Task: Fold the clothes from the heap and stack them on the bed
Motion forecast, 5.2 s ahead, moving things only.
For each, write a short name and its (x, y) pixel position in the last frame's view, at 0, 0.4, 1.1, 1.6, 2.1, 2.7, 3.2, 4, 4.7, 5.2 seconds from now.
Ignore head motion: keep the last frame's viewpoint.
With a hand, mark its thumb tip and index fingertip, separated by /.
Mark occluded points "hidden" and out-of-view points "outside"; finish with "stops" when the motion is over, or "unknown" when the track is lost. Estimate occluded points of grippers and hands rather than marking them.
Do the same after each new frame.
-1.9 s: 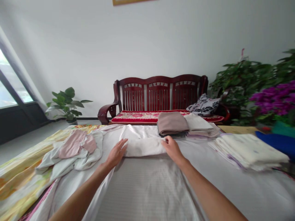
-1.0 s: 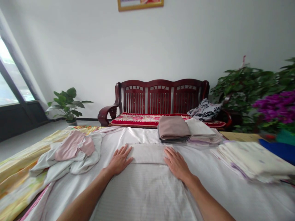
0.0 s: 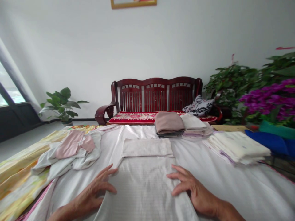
light grey ribbed garment: (146, 178) (146, 172) (146, 161) (147, 163) (147, 160) (147, 147) (148, 147) (145, 148) (146, 144) (154, 147)
left hand: (110, 196)/(113, 191) (114, 173)/(116, 175) (118, 160)/(116, 160) (112, 176)/(115, 169) (110, 171)/(109, 169) (124, 136)/(124, 137) (131, 137)/(130, 134) (126, 145)/(122, 139) (133, 136)/(131, 138) unknown
right hand: (177, 192)/(174, 193) (181, 173)/(175, 169) (180, 155)/(176, 157) (178, 168)/(172, 160) (182, 173)/(176, 168) (169, 136)/(168, 138) (166, 139)/(167, 138) (161, 146)/(162, 139) (142, 148)/(142, 141) (161, 148)/(156, 145)

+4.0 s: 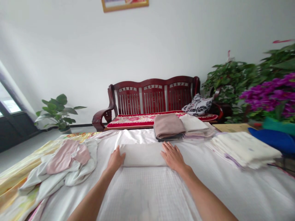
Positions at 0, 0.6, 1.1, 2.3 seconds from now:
light grey ribbed garment: (144, 155) (144, 151) (154, 154) (159, 154)
left hand: (123, 153)/(120, 147) (130, 144)/(128, 145) unknown
right hand: (161, 152)/(161, 144) (141, 156)/(140, 148) (161, 155)/(155, 151) (167, 153)/(163, 145)

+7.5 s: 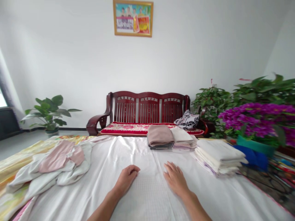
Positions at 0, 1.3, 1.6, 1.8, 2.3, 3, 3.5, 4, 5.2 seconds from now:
white shirt with pink sleeves: (62, 156) (88, 143) (136, 156) (137, 160) (136, 160) (139, 161) (140, 167) (144, 168) (134, 158)
left hand: (135, 172)/(140, 171) (100, 148)/(99, 145) (139, 175)/(139, 178) (123, 165)/(126, 158) (121, 161)/(122, 161) (138, 166)/(139, 166) (146, 175)/(149, 179) (141, 164)/(142, 176) (117, 144)/(122, 141)
right hand: (166, 172)/(164, 165) (168, 171)/(163, 165) (167, 170)/(164, 164) (167, 171)/(164, 165) (167, 171)/(164, 164) (165, 168)/(161, 166) (156, 174)/(154, 165) (156, 173)/(151, 173) (168, 137)/(167, 137)

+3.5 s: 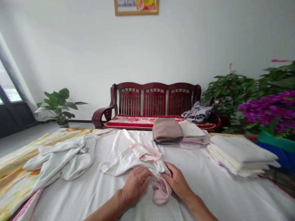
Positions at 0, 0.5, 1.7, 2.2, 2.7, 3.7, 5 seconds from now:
white shirt with pink sleeves: (144, 165) (149, 167) (136, 156) (146, 151) (144, 178) (145, 183) (145, 187)
left hand: (150, 176)/(153, 179) (145, 162)/(147, 175) (117, 141)/(124, 137) (108, 126)/(107, 127) (115, 132)/(115, 132) (120, 160)/(124, 154) (122, 152)/(124, 150)
right hand: (162, 173)/(159, 162) (162, 175)/(156, 173) (176, 133)/(176, 134) (204, 121)/(202, 124) (187, 139)/(185, 137) (173, 164)/(170, 158) (172, 162)/(168, 155)

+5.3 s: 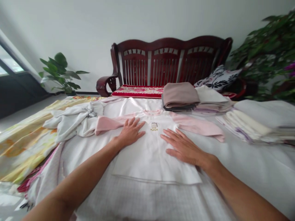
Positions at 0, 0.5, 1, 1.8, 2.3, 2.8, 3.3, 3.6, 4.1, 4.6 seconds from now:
left hand: (144, 133)/(145, 123) (145, 135)/(152, 133) (142, 134)/(149, 135) (173, 120)/(171, 114) (183, 128)/(180, 120) (183, 153)/(187, 141) (168, 126)/(166, 118) (169, 129)/(168, 120) (117, 118)/(113, 119) (98, 123)/(100, 123)
right hand: (166, 150)/(160, 137) (174, 135)/(171, 136) (222, 131)/(216, 124) (194, 131)/(198, 123) (185, 125)/(182, 119) (199, 123)/(199, 117) (183, 110)/(179, 95) (184, 107)/(180, 96) (158, 127)/(155, 120) (159, 128)/(157, 121)

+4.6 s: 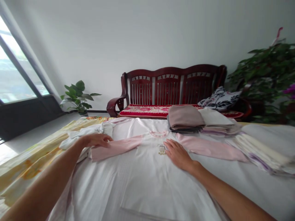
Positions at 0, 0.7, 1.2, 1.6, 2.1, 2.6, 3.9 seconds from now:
white shirt with pink sleeves: (161, 171) (158, 169) (156, 168) (157, 175) (162, 171) (167, 172) (161, 167)
left hand: (110, 146)/(111, 144) (108, 139)/(103, 141) (105, 139)/(103, 141) (130, 142)/(134, 138) (150, 149)/(150, 141) (171, 172)/(171, 156) (191, 156)/(191, 152)
right hand: (167, 151)/(164, 143) (149, 132)/(152, 133) (152, 129)/(153, 129) (139, 158)/(139, 146) (161, 177)/(156, 159) (190, 167)/(175, 162) (232, 156)/(225, 150)

